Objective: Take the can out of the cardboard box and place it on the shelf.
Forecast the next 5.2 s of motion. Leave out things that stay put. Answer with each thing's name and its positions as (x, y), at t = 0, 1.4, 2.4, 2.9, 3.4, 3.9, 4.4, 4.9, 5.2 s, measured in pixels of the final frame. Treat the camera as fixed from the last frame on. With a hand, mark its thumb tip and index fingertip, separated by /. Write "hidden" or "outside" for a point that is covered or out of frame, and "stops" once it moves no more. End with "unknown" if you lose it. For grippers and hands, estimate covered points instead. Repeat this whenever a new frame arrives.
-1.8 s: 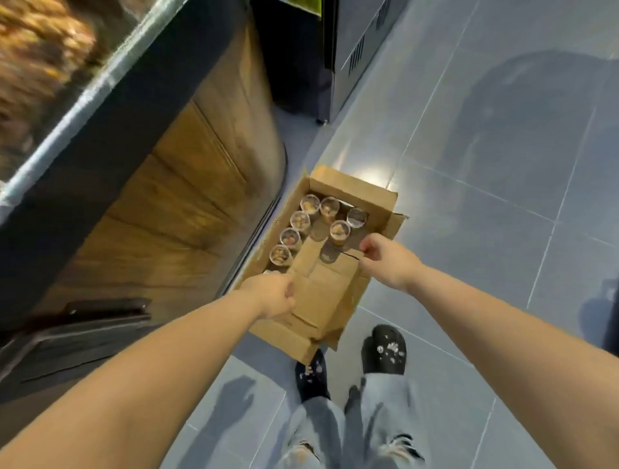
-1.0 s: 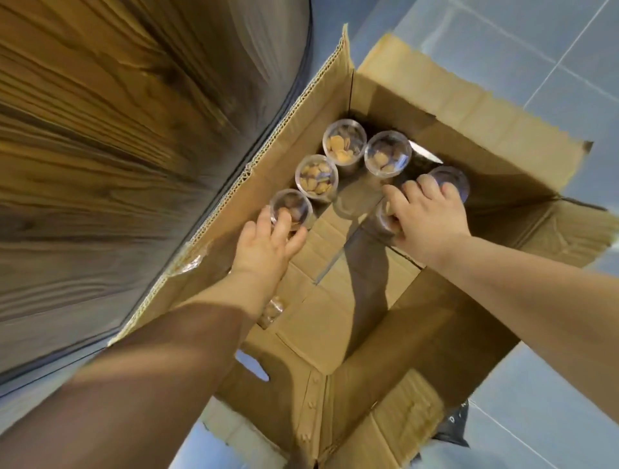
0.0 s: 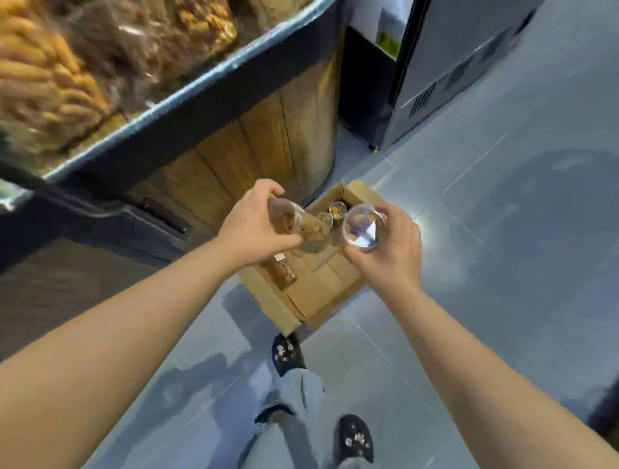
clear can of tan nuts: (300, 224) hidden hidden hidden hidden hidden outside hidden hidden
clear can of brown nuts: (364, 229) hidden hidden outside outside outside outside outside outside

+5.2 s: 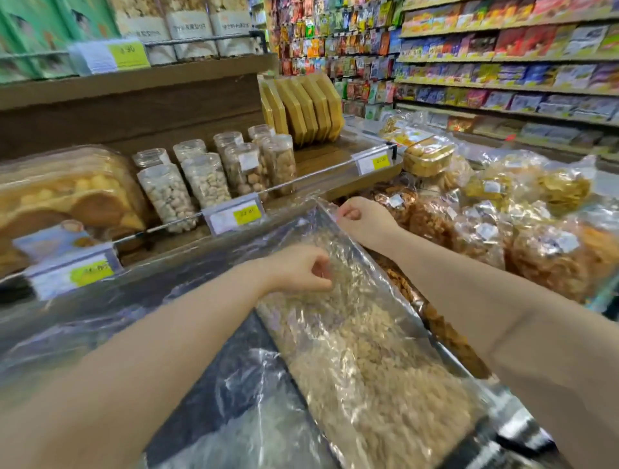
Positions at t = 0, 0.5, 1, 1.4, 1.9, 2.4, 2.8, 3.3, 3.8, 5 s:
left hand: (330, 284)/(326, 280) outside outside outside outside outside outside outside outside unknown
right hand: (340, 220)/(337, 216) (464, 410)/(473, 406) outside outside outside outside outside outside outside unknown

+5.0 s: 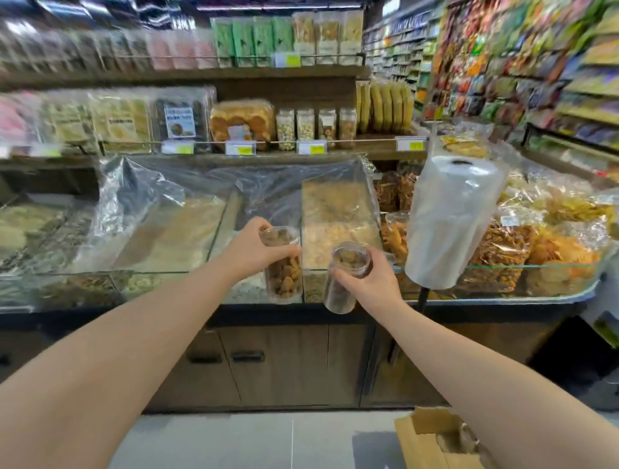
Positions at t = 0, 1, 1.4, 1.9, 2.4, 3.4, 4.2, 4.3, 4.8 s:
clear can of almonds with white label: (282, 264) (308, 141) (325, 126) (338, 115) (341, 117) (370, 127) (362, 125) stops
clear can of nuts: (345, 278) (335, 134) (349, 110) (361, 107) (353, 105) (353, 105) (353, 105) (353, 105) hidden
left hand: (302, 248)/(276, 233) (316, 118)/(303, 113) (330, 102)/(322, 100) (345, 98)/(339, 94) (350, 102)/(345, 97) (377, 119)/(376, 112) (336, 176)/(333, 174) (328, 193)/(328, 194) (320, 307)/(321, 314)
right hand: (330, 268)/(353, 248) (334, 133)/(353, 132) (351, 111)/(371, 111) (360, 106)/(377, 107) (371, 111)/(381, 110) (383, 153)/(388, 153) (363, 155)/(368, 154) (356, 159)/(361, 159) (346, 247)/(353, 246)

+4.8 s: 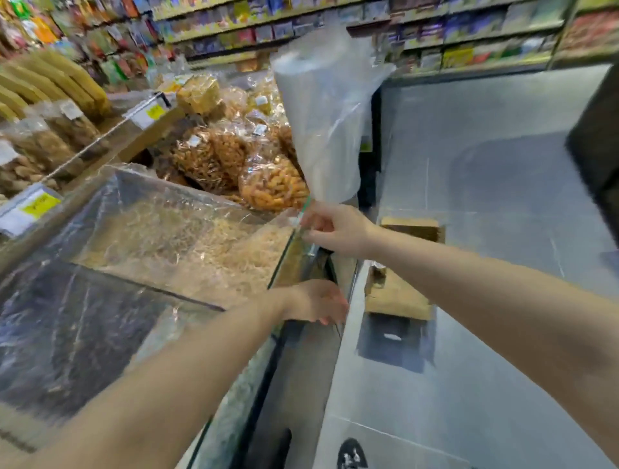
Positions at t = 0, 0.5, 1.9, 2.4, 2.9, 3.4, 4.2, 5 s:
clear can of round dark nuts: hidden (381, 268) (381, 268) (381, 267) (394, 263) (426, 229) (431, 355) (129, 257)
clear can of large brown nuts: hidden (399, 244) (399, 244) (398, 241) (416, 240) (460, 206) (464, 265) (216, 175)
left hand: (341, 307)/(344, 310) (494, 344)/(490, 343) (392, 250)/(389, 262) (389, 259)/(377, 268) (404, 257)/(388, 260) (442, 222)/(420, 224) (452, 323)/(406, 333) (113, 202)/(45, 229)
right hand: (305, 231)/(302, 225) (574, 282)/(584, 275) (413, 239)/(417, 240) (392, 241)/(404, 242) (410, 241)/(416, 239) (456, 210)/(460, 204) (469, 273)/(438, 241) (184, 152)/(183, 132)

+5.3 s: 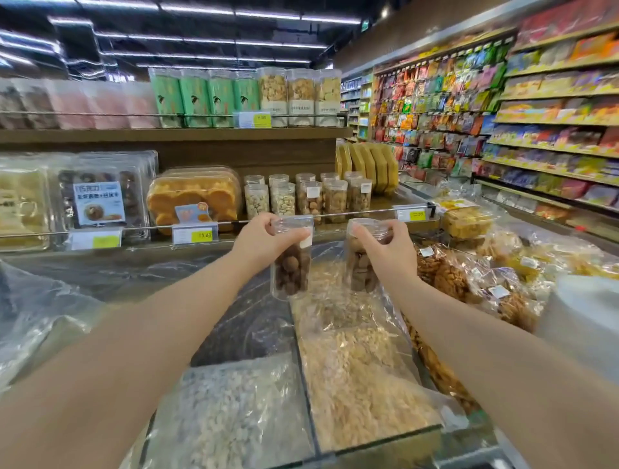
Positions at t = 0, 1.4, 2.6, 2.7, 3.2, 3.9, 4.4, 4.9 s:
clear can of round dark nuts: (291, 258) (351, 193) (386, 184) (384, 190) (386, 186) (349, 193) hidden hidden
clear can of large brown nuts: (364, 256) (374, 188) hidden hidden hidden hidden hidden hidden
left hand: (305, 226)/(278, 213) (362, 184)/(349, 180) (406, 172)/(390, 160) (405, 179)/(387, 168) (390, 176)/(382, 175) (354, 342)/(353, 343) outside outside
right hand: (354, 224)/(374, 225) (369, 168)/(385, 173) (396, 229)/(389, 224) (397, 229)/(389, 223) (400, 232)/(390, 221) (386, 298)/(390, 293) outside unknown

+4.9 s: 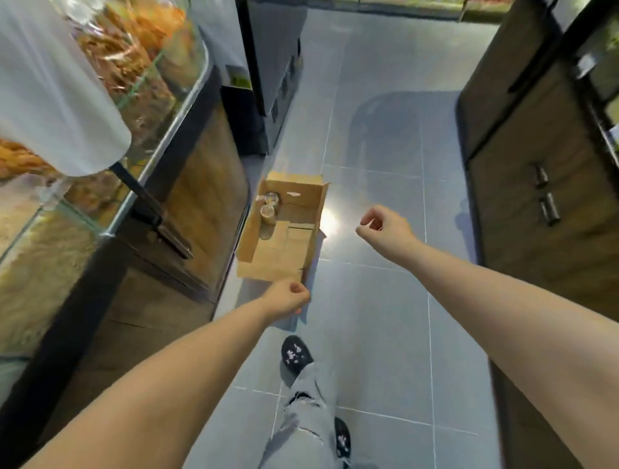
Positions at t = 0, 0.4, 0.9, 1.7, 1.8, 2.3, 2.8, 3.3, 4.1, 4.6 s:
clear can of almonds: (268, 215) (268, 215) (268, 215) (268, 212) (268, 214) (270, 225) (276, 196) (270, 217) outside outside
clear can of pale nuts: (272, 200) (272, 200) (272, 200) (272, 198) (272, 198) (280, 199) (309, 179) (321, 175) outside outside
left hand: (305, 295)/(306, 298) (300, 238)/(301, 237) (289, 204)/(290, 204) (276, 209)/(263, 215) (276, 211)/(264, 217) (278, 222)/(266, 228) (288, 197)/(272, 199) (280, 208)/(252, 215) outside unknown
right hand: (357, 228)/(362, 226) (343, 180)/(345, 179) (310, 160)/(312, 160) (267, 195)/(275, 198) (267, 198)/(274, 199) (276, 207)/(282, 199) (300, 187)/(312, 180) (309, 187)/(313, 167) outside outside

